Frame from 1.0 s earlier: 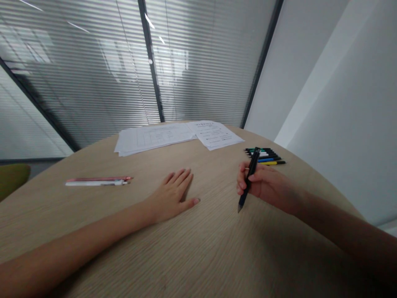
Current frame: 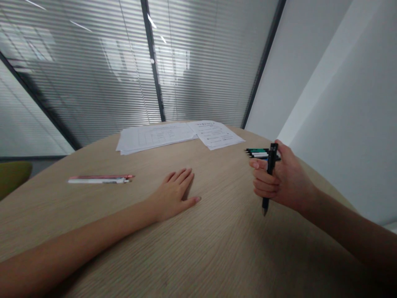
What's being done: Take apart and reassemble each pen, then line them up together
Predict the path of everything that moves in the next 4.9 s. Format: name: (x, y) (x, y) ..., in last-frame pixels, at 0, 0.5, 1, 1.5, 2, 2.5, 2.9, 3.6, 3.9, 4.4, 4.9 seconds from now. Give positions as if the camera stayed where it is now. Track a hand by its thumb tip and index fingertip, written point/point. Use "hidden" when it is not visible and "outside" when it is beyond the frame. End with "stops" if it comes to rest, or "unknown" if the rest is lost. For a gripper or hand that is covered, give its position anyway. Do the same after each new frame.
black pen: (269, 179) (269, 181) (269, 179) (269, 173) (261, 150) (275, 169) (274, 169) (273, 169) (270, 167) stops
right hand: (272, 143)/(261, 168) (271, 144)/(267, 170) (274, 141)/(267, 170) (277, 137)/(262, 163) (266, 158)/(263, 152) (277, 170)/(267, 169) (277, 169)/(266, 168) (281, 169)/(274, 168) (280, 167)/(274, 167) (279, 166)/(274, 166) (271, 164)/(265, 162)

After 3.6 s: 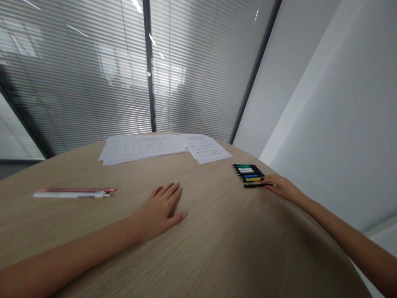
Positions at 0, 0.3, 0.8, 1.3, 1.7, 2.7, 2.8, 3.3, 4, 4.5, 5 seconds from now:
white click pen (barrel): (71, 195) (71, 195) (71, 195) (71, 195) (71, 195) (71, 195) (71, 195) (98, 202) (122, 185) (175, 177) (144, 173)
right hand: (266, 185)/(260, 185) (264, 184)/(260, 184) (264, 183)/(259, 183) (257, 181)/(252, 179) (219, 195)/(212, 183) (211, 199)/(207, 187) stops

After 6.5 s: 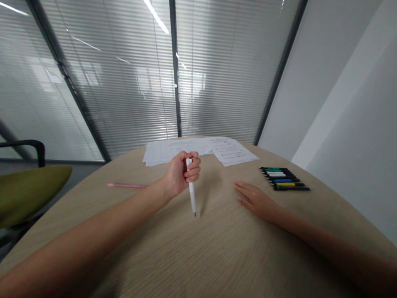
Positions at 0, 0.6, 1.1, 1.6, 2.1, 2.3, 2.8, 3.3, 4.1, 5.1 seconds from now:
white click pen (barrel): (191, 186) (191, 182) (191, 184) (191, 185) (191, 186) (191, 186) (190, 189) (192, 183) (219, 194) (222, 192)
left hand: (193, 156)/(195, 158) (184, 144)/(187, 158) (191, 158)/(189, 159) (190, 150)/(190, 158) (192, 149)/(191, 159) (193, 155)/(191, 159) (194, 160)/(193, 159) (186, 145)/(196, 154) (207, 168)/(207, 164) (210, 197)/(207, 199)
right hand: (239, 199)/(233, 188) (240, 199)/(234, 188) (240, 199)/(233, 188) (239, 199)/(233, 188) (240, 199)/(233, 188) (240, 198)/(233, 188) (240, 199)/(232, 188) (240, 198)/(232, 188) (228, 223)/(228, 230) (245, 188)/(251, 205)

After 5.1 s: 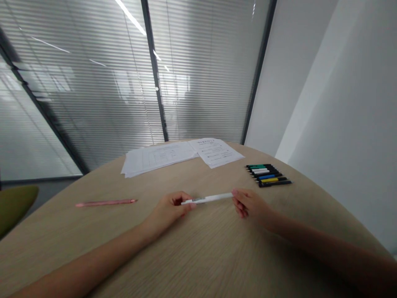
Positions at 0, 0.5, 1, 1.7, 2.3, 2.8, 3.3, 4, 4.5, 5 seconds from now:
white click pen (barrel): (207, 199) (205, 200) (206, 203) (205, 200) (203, 200) (200, 198) (201, 199) (198, 196) (196, 195) (192, 192)
left hand: (196, 205)/(193, 207) (195, 203)/(190, 211) (196, 208)/(193, 210) (196, 202)/(190, 210) (195, 200)/(190, 208) (194, 198)/(188, 207) (194, 198)/(189, 207) (192, 195)/(186, 205) (190, 194)/(185, 203) (185, 189)/(180, 201)
right hand: (230, 191)/(238, 207) (229, 198)/(234, 210) (231, 193)/(239, 211) (229, 197)/(233, 207) (230, 196)/(233, 210) (230, 193)/(233, 208) (231, 191)/(230, 206) (228, 198)/(227, 196) (228, 198)/(231, 203) (228, 199)/(231, 197)

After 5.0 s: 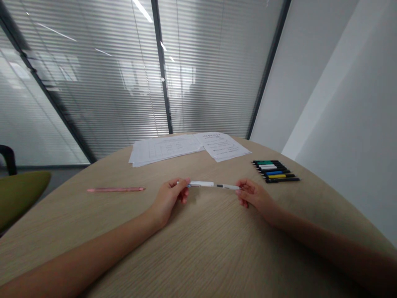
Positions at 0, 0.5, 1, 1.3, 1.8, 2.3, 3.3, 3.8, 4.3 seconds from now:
white click pen (barrel): (198, 184) (188, 174) (207, 196) (213, 206) (213, 214) stops
pen ink refill: (219, 185) (223, 174) (229, 171) (226, 175) (218, 189) (212, 183) (216, 200) stops
translucent white pen grip section: (233, 187) (240, 178) (241, 176) (240, 179) (234, 188) (239, 182) (230, 192) (229, 195) (231, 201)
left hand: (191, 180)/(187, 191) (181, 174)/(180, 183) (202, 194)/(200, 197) (206, 210)/(207, 209) (201, 196)/(201, 196) (196, 187)/(195, 192) (197, 200)/(199, 200) (197, 199)/(200, 199) (204, 207)/(206, 209)
right hand: (234, 192)/(237, 190) (242, 181)/(243, 182) (244, 178)/(245, 183) (241, 181)/(243, 184) (236, 189)/(237, 190) (242, 182)/(242, 184) (236, 191)/(237, 190) (236, 194)/(233, 194) (238, 194)/(231, 193)

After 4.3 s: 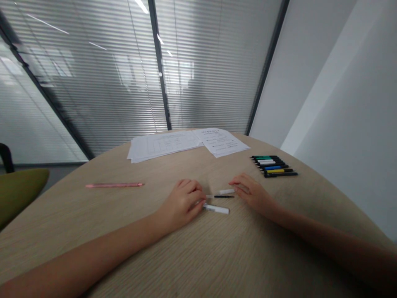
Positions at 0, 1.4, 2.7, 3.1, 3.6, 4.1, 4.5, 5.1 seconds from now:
white click pen (barrel): (213, 209) (198, 183) (204, 192) (195, 174) (197, 181) (198, 183) (198, 184) (209, 200)
pen ink refill: (216, 196) (226, 176) (220, 191) (208, 166) (214, 180) (216, 183) (216, 183) (228, 198)
translucent white pen grip section: (227, 191) (227, 191) (227, 191) (233, 220) (246, 191) (245, 185) (245, 184) (241, 196)
left hand: (202, 201)/(205, 203) (194, 187)/(194, 185) (199, 195)/(200, 192) (191, 178)/(191, 180) (195, 185)/(195, 183) (196, 186)/(195, 185) (196, 186)/(195, 185) (206, 203)/(205, 201)
right hand: (236, 188)/(230, 188) (239, 180)/(238, 182) (231, 199)/(226, 189) (231, 225)/(226, 202) (235, 192)/(238, 193) (237, 184)/(241, 185) (237, 184)/(241, 185) (233, 200)/(237, 198)

